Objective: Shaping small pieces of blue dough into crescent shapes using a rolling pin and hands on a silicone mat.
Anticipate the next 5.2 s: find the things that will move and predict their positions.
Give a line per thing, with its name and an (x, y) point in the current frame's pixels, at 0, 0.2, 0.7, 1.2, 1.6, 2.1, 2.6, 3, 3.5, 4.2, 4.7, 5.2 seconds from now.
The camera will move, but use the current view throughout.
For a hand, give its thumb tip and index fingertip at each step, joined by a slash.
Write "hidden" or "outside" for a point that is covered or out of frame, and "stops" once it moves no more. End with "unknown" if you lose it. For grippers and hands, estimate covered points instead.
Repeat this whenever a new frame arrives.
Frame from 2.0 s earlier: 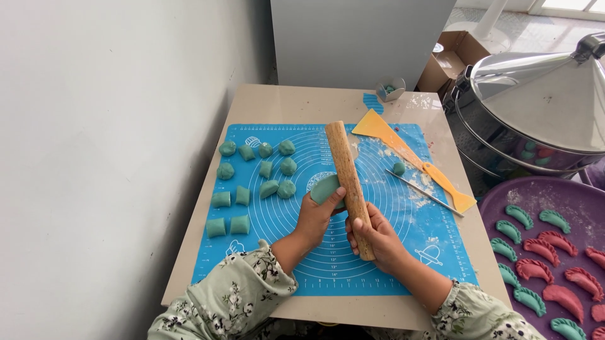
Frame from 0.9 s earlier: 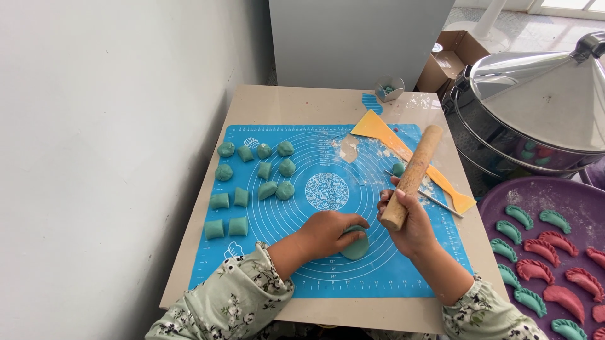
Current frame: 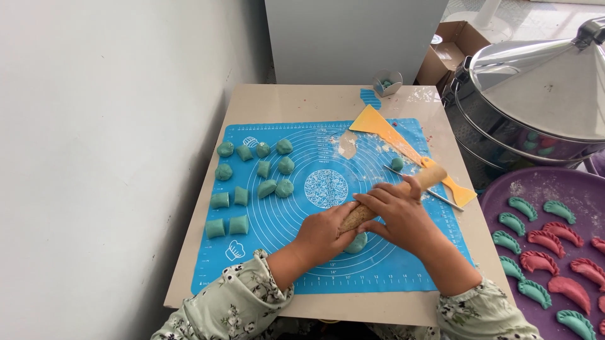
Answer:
wooden rolling pin: (389, 199) (401, 214) (409, 214) (397, 220) (389, 231) (386, 261) (396, 251) (391, 190) (392, 188) (389, 216) (382, 224) (382, 226)
flat blue dough disc: (354, 237) (354, 237) (347, 235) (338, 234) (338, 234) (338, 234) (338, 234) (341, 241) (351, 225) (346, 226) stops
left hand: (357, 229)/(356, 201) (359, 229)/(349, 184) (341, 220)/(340, 217) (321, 183)/(324, 167) (347, 205)/(341, 181) (352, 278)/(340, 233) (338, 217)/(341, 199) (353, 233)/(352, 223) (344, 217)/(344, 199) (335, 203)/(338, 181) (351, 210)/(342, 188) (362, 228)/(356, 198)
right hand: (356, 231)/(358, 198) (364, 224)/(371, 204) (372, 209)/(383, 191) (360, 225)/(364, 198) (346, 234)/(347, 200) (340, 295)/(349, 244) (377, 263)/(361, 238) (368, 194)/(364, 175) (375, 191)/(373, 175) (366, 223)/(352, 207) (362, 206)/(359, 190) (365, 209)/(361, 190)

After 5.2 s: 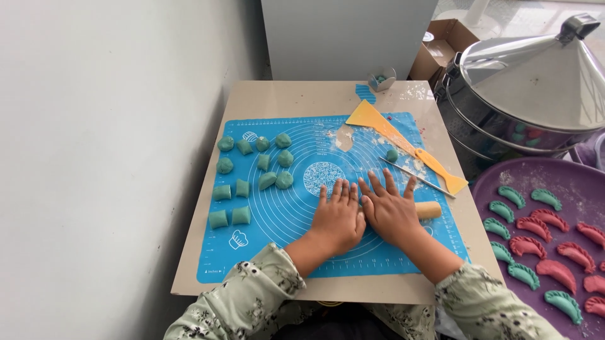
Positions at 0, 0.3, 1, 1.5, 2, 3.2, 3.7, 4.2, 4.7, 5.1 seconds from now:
wooden rolling pin: (380, 213) (378, 205) (375, 206) (378, 217) (373, 196) (375, 205) (375, 203) (376, 211) (386, 203) (402, 196)
left hand: (361, 215)/(355, 187) (366, 198)/(352, 171) (375, 201)/(350, 170) (385, 236)/(357, 188) (370, 178)/(348, 149) (376, 200)/(349, 159) (374, 191)/(347, 163) (369, 217)/(353, 188) (323, 174)/(346, 191) (353, 206)/(351, 195)
right hand: (363, 198)/(359, 180) (360, 185)/(357, 165) (355, 192)/(358, 168) (361, 206)/(360, 186) (352, 172)/(360, 144) (358, 188)/(359, 160) (351, 188)/(359, 157) (360, 221)/(356, 191) (374, 210)/(377, 193) (382, 199)/(384, 178)

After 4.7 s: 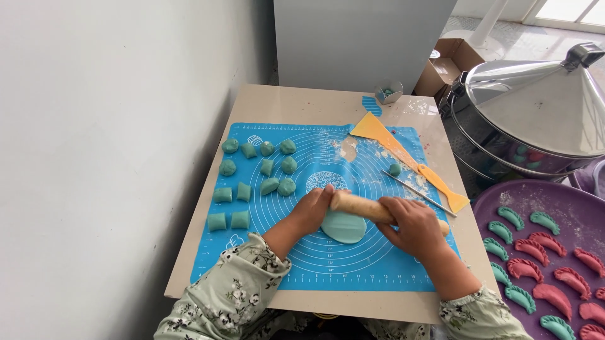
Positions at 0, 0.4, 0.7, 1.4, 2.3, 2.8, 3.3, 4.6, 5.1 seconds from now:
wooden rolling pin: (389, 214) (404, 208) (404, 207) (405, 207) (404, 207) (404, 205) (379, 221) (375, 213) (379, 236)
left hand: (328, 181)/(349, 200) (355, 215)/(353, 205) (353, 214)/(352, 212) (350, 226)/(356, 221) (352, 219)/(363, 208) (335, 202)/(338, 182) (349, 202)/(342, 180) (352, 189)/(336, 168) (361, 248)/(347, 207)
right hand: (376, 221)/(379, 204) (385, 210)/(387, 189) (386, 211)/(388, 189) (386, 211)/(388, 188) (385, 210)/(387, 187) (385, 209)/(387, 185) (359, 230)/(355, 206) (356, 194)/(356, 176) (363, 253)/(359, 219)

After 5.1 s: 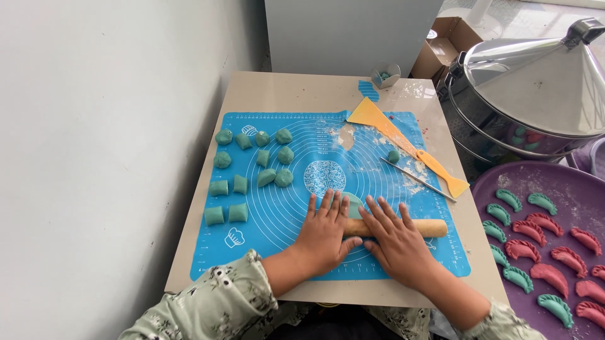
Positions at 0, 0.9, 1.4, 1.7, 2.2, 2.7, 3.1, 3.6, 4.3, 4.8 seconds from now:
wooden rolling pin: (382, 228) (434, 147) (430, 150) (432, 150) (439, 145) (436, 128) (420, 123) stops
flat blue dough disc: (349, 215) (346, 215) (346, 215) (346, 216) (347, 218) (349, 217) (347, 218) (346, 213) (382, 183) (331, 208)
left hand: (363, 239)/(347, 198) (348, 210)/(344, 190) (344, 201)/(345, 192) (344, 198)/(344, 193) (348, 212)/(351, 199) (348, 205)/(353, 202) (346, 207)/(351, 202) (342, 196)/(349, 193) (327, 184)/(345, 189) (312, 171)/(351, 185)
right hand: (365, 243)/(360, 210) (424, 155)/(428, 130) (415, 151)/(420, 132) (419, 153)/(428, 135) (429, 151)/(441, 134) (429, 133)/(438, 117) (414, 126)/(419, 113) (346, 226)/(337, 199) (387, 183)/(379, 187) (336, 196)/(331, 182)

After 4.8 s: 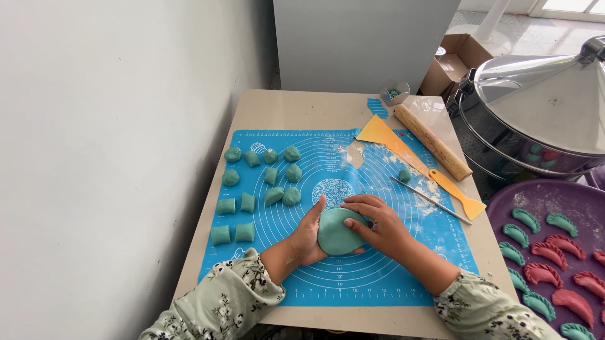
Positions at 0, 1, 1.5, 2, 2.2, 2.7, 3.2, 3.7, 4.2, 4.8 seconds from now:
flat blue dough disc: (341, 231) (344, 222) (344, 217) (344, 224) (346, 226) (342, 219) (362, 208) (344, 216) (344, 222) (352, 239)
left hand: (322, 193)/(362, 208) (337, 207)/(347, 210) (335, 203)/(344, 206) (337, 205)/(348, 205) (343, 211)/(349, 206) (335, 203)/(342, 199) (338, 209)/(336, 193) (319, 194)/(348, 201) (330, 207)/(340, 207) (351, 228)/(359, 222)
right hand: (346, 219)/(342, 204) (357, 207)/(354, 202) (361, 204)/(357, 202) (358, 205)/(351, 201) (360, 206)/(356, 207) (360, 207)/(356, 209) (372, 195)/(367, 191) (373, 201)/(367, 183) (362, 202)/(358, 200) (405, 175)/(416, 176)

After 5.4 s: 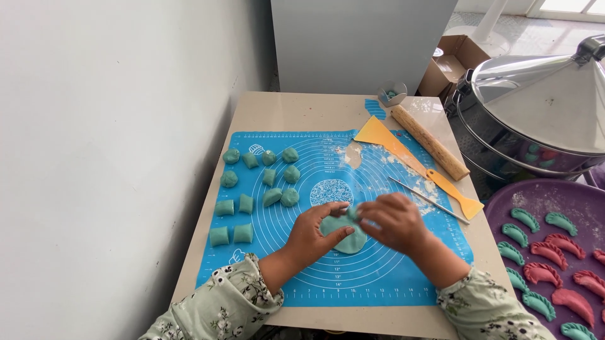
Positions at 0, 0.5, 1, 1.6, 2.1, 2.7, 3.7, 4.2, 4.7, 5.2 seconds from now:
small blue dough ball: (354, 214) (344, 219) (342, 220) (333, 209) (327, 206) (330, 210) (344, 226) (329, 206) (334, 208) (345, 225)
tiny blue dough scrap: hidden hidden hidden (363, 214) (385, 185) (387, 186) (387, 186) (386, 187) (365, 214) hidden
left hand: (353, 229)/(349, 204) (350, 224)/(347, 217) (350, 223)/(349, 218) (338, 208)/(344, 206) (331, 206)/(337, 204) (339, 206)/(343, 224) (355, 228)/(358, 228) (332, 207)/(341, 206) (341, 215)/(346, 204) (354, 231)/(359, 227)
right hand: (359, 219)/(358, 218) (348, 222)/(347, 215) (353, 223)/(349, 218) (362, 213)/(358, 208) (383, 185)/(383, 178) (369, 200)/(370, 179) (344, 235)/(343, 215) (386, 193)/(384, 187) (362, 212)/(359, 204) (348, 233)/(352, 224)

